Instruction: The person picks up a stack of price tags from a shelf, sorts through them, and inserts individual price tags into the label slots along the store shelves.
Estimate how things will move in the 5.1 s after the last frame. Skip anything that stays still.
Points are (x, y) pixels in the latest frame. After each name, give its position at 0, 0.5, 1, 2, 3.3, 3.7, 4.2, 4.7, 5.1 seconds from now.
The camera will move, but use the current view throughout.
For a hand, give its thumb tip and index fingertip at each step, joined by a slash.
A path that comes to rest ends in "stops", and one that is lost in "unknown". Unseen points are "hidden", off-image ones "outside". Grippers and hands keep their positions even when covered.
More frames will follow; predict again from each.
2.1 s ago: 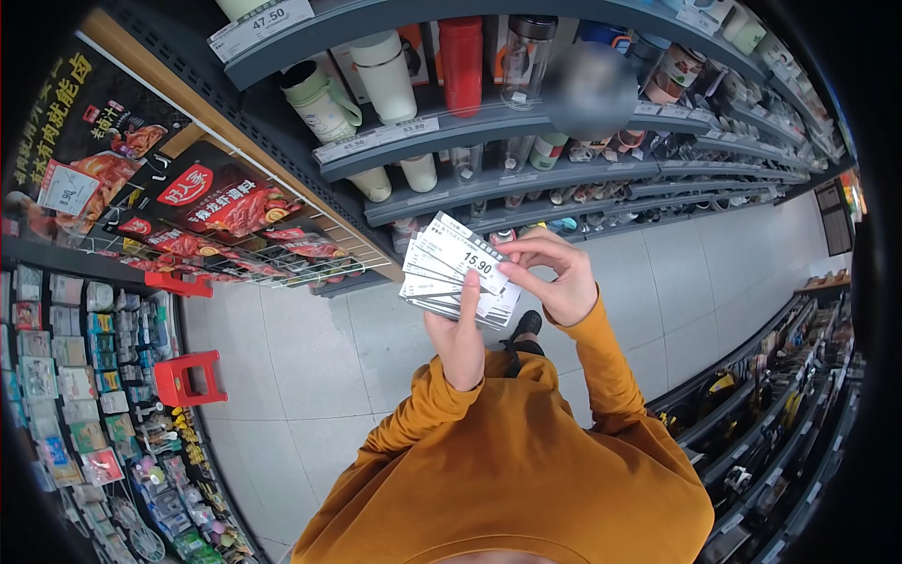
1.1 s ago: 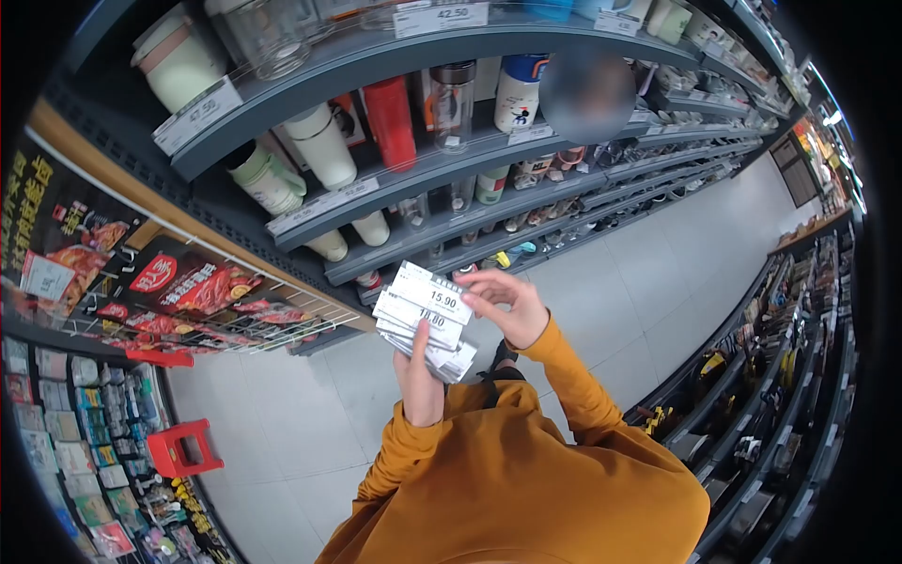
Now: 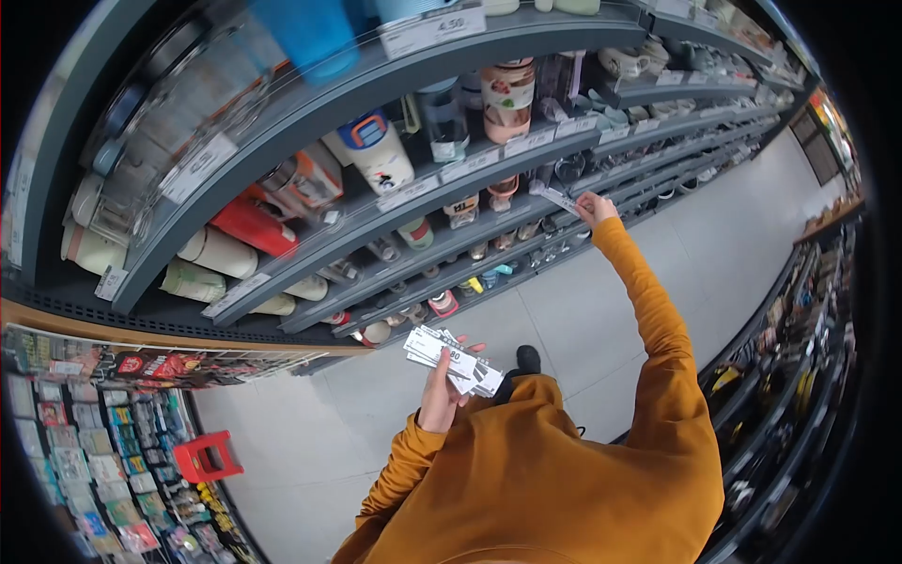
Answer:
stack of white price tags: (452, 362) (552, 277) (567, 269) (598, 244) (548, 277) (525, 279) (621, 295) (751, 328) (766, 315)
18.80 price tag: (444, 352) (543, 275) (556, 268) (591, 232) (539, 261) (520, 264) (625, 282) (763, 311) (782, 308)
9.80 price tag: hidden hidden hidden hidden hidden hidden hidden (752, 331) (769, 321)
left hand: (444, 351)/(466, 341) (549, 272)/(552, 259) (564, 265)/(566, 250) (606, 236)/(601, 230) (555, 275)/(552, 259) (530, 280)/(534, 262) (625, 295)/(634, 285) (756, 316)/(754, 315) (770, 299)/(769, 311)
right hand: (576, 206)/(580, 203) (562, 187)/(561, 183) (563, 186)/(560, 184) (625, 223)/(619, 210) (594, 222)/(575, 220) (582, 239)/(560, 229) (655, 295)/(650, 275) (775, 325)/(772, 316) (790, 320)/(788, 312)

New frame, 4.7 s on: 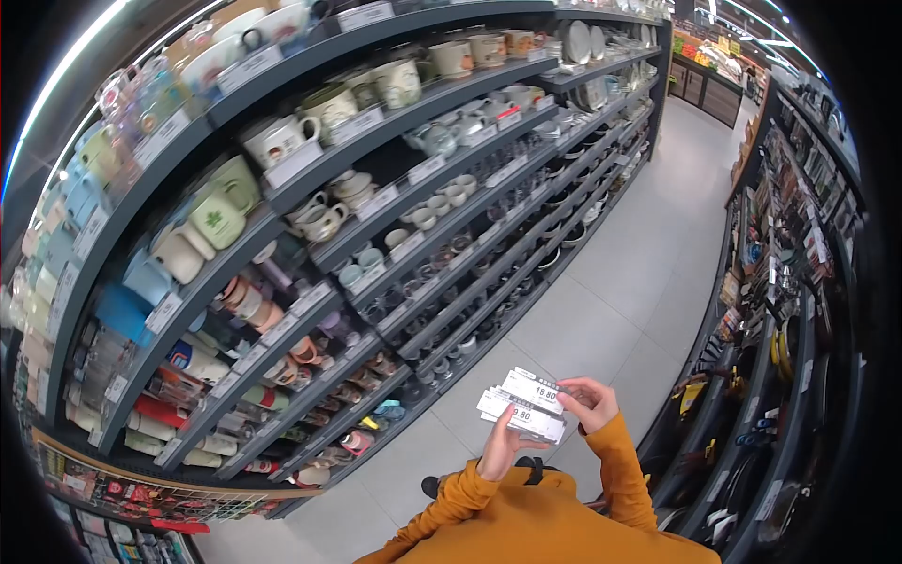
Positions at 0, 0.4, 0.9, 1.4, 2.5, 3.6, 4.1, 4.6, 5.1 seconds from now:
stack of white price tags: (520, 416) (583, 375) (625, 279) (611, 229) (623, 210) (619, 224) (616, 222) (605, 215) (609, 197)
18.80 price tag: (534, 391) (605, 357) (654, 276) (620, 212) (524, 43) (504, 53) (511, 59) stops
9.80 price tag: (524, 419) (592, 380) (632, 284) (616, 231) (626, 211) (621, 224) (618, 221) (607, 214) (611, 191)
left hand: (511, 404)/(536, 395) (575, 358)/(597, 363) (621, 264)/(637, 275) (614, 225)/(622, 227) (627, 205)/(624, 207) (622, 217)/(617, 219) (620, 217)/(617, 217) (610, 209)/(605, 210) (617, 190)/(612, 192)
right hand: (562, 398)/(559, 387) (632, 360)/(627, 350) (669, 286)/(671, 276) (637, 212)/(633, 209) (539, 40)/(534, 38) (519, 44)/(513, 44) (525, 49)/(518, 49) (610, 172)/(606, 175) (623, 186)/(623, 189)

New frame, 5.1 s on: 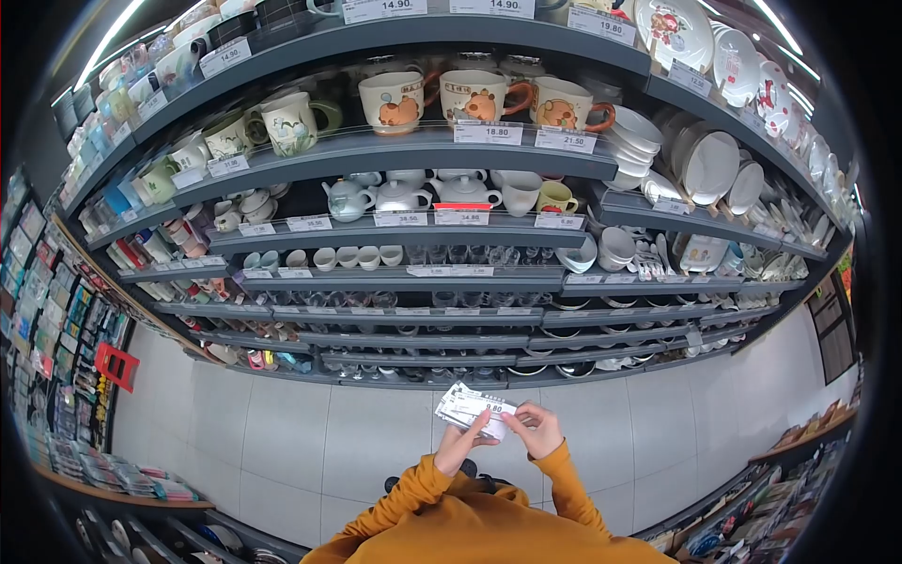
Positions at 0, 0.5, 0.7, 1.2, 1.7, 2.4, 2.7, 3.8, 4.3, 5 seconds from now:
stack of white price tags: (469, 412) (446, 416) (446, 416) (452, 419) (459, 422) (457, 424) (448, 419) (459, 445) (629, 482) (633, 428)
9.80 price tag: (483, 409) (489, 362) (487, 323) (486, 315) (487, 321) (484, 320) (478, 310) (580, 377) (721, 437) (710, 371)
15.80 price tag: hidden (453, 421) (451, 421) (455, 424) (461, 427) (460, 429) (449, 425) (459, 450) (630, 487) (634, 433)
left hand: (486, 417)/(491, 409) (449, 416)/(468, 406) (448, 416)/(467, 407) (452, 419)/(471, 411) (459, 422)/(477, 416) (459, 424)/(476, 418) (450, 419)/(468, 416) (458, 444)/(476, 443) (632, 481)/(641, 479) (635, 427)/(642, 425)
right hand: (505, 419)/(509, 420) (514, 361)/(511, 364) (517, 322)/(515, 332) (520, 315)/(517, 325) (520, 323)/(516, 331) (514, 323)/(512, 333) (507, 317)/(504, 327) (612, 398)/(603, 401) (739, 449)/(734, 446) (717, 383)/(718, 373)

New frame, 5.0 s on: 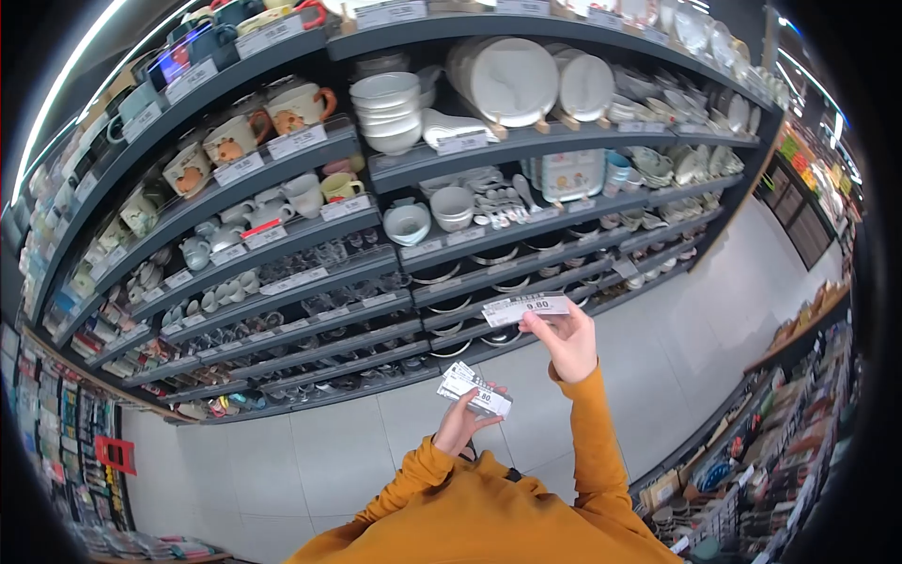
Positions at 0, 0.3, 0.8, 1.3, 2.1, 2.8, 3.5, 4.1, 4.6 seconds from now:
stack of white price tags: (475, 391) (419, 340) (413, 326) (430, 328) (444, 370) (421, 407) (381, 430) (435, 422) (439, 420)
9.80 price tag: (526, 307) (441, 177) (404, 145) (397, 141) (408, 157) stops
15.80 price tag: (478, 396) (422, 345) (417, 329) (434, 331) (450, 369) (437, 398) (394, 413) (456, 309) (456, 282)
left hand: (473, 390)/(492, 385) (417, 339)/(435, 330) (411, 323)/(427, 315) (429, 324)/(442, 315) (456, 366)/(455, 361) (442, 405)/(444, 400) (399, 425)/(402, 417) (440, 423)/(455, 410) (444, 420)/(457, 407)
right hand: (529, 320)/(531, 307) (446, 180)/(451, 164) (410, 139)/(413, 135) (404, 139)/(398, 133) (463, 317)/(463, 307) (462, 404)/(459, 394) (417, 423)/(422, 418) (490, 317)/(486, 313) (498, 291)/(486, 273)

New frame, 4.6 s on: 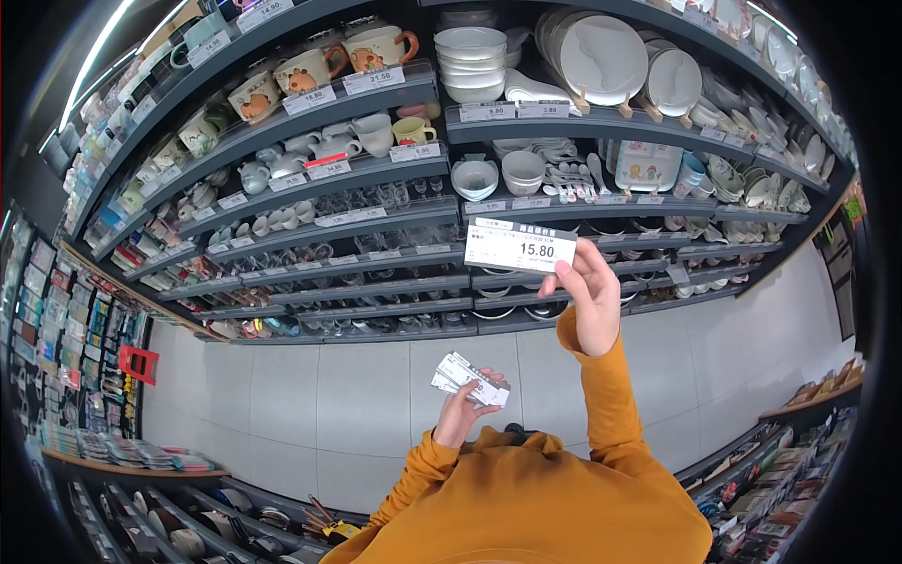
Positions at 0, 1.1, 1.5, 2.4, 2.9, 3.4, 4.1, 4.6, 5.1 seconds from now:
stack of white price tags: (469, 381) (476, 381) (482, 384) (490, 382) (487, 382) (484, 384) (502, 386) (532, 381) (559, 310)
15.80 price tag: (520, 247) (525, 257) (528, 259) (541, 255) (544, 254) (551, 253) (578, 247) (600, 249) (641, 117)
left hand: (474, 382)/(489, 371) (481, 381)/(496, 372) (486, 383)/(500, 375) (496, 382)/(510, 374) (493, 383)/(507, 375) (491, 384)/(504, 376) (508, 385)/(519, 377) (538, 381)/(547, 375) (565, 310)/(574, 308)
right hand: (561, 265)/(551, 244) (565, 276)/(561, 253) (567, 277)/(562, 254) (579, 273)/(574, 251) (582, 274)/(579, 250) (589, 269)/(584, 254) (619, 254)/(611, 253) (626, 264)/(631, 248) (656, 127)/(657, 112)

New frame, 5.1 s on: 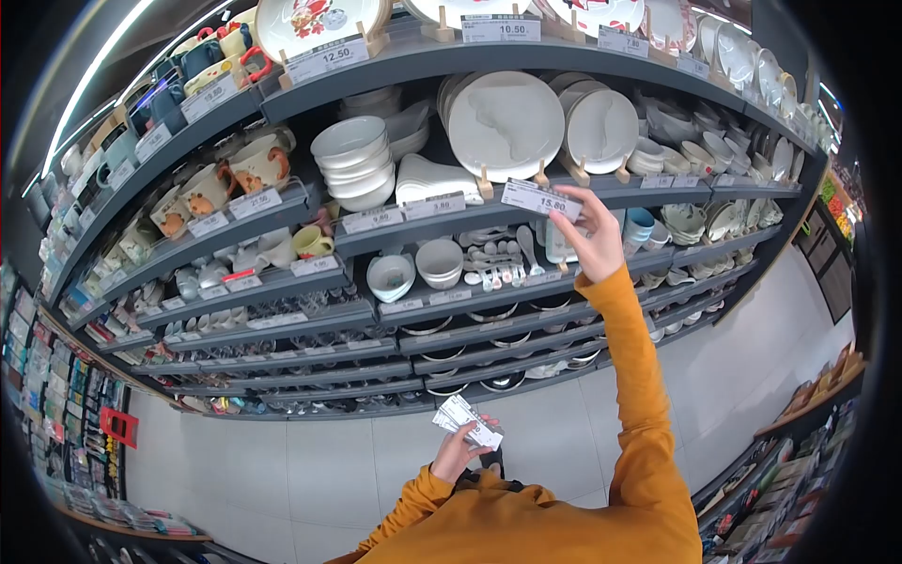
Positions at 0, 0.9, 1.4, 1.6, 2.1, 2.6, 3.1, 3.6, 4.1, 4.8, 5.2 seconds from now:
stack of white price tags: (467, 423) (472, 325) (462, 371) (456, 434) (440, 521) (401, 540) (366, 545) (362, 534) (393, 519) (486, 463) (552, 378)
15.80 price tag: (541, 200) (513, 193) stops
13.80 price tag: hidden hidden (466, 365) (463, 427) (453, 498) (446, 499) (368, 506) (352, 484) (414, 451) (560, 367) (616, 317)
left hand: (472, 423)/(486, 417) (477, 323)/(492, 319) (476, 373)/(482, 367) (473, 433)/(480, 429) (451, 523)/(459, 510) (411, 544)/(423, 533) (373, 548)/(385, 539) (369, 538)/(382, 528) (402, 521)/(412, 512) (496, 463)/(504, 456) (563, 378)/(568, 374)
right hand: (556, 216)/(559, 192) (529, 177)/(523, 172) (487, 374)/(495, 367) (488, 434)/(495, 428) (474, 510)/(474, 505) (467, 501)/(468, 497) (396, 523)/(397, 512) (380, 506)/(383, 494) (445, 470)/(447, 455) (586, 380)/(582, 374) (637, 323)/(638, 318)

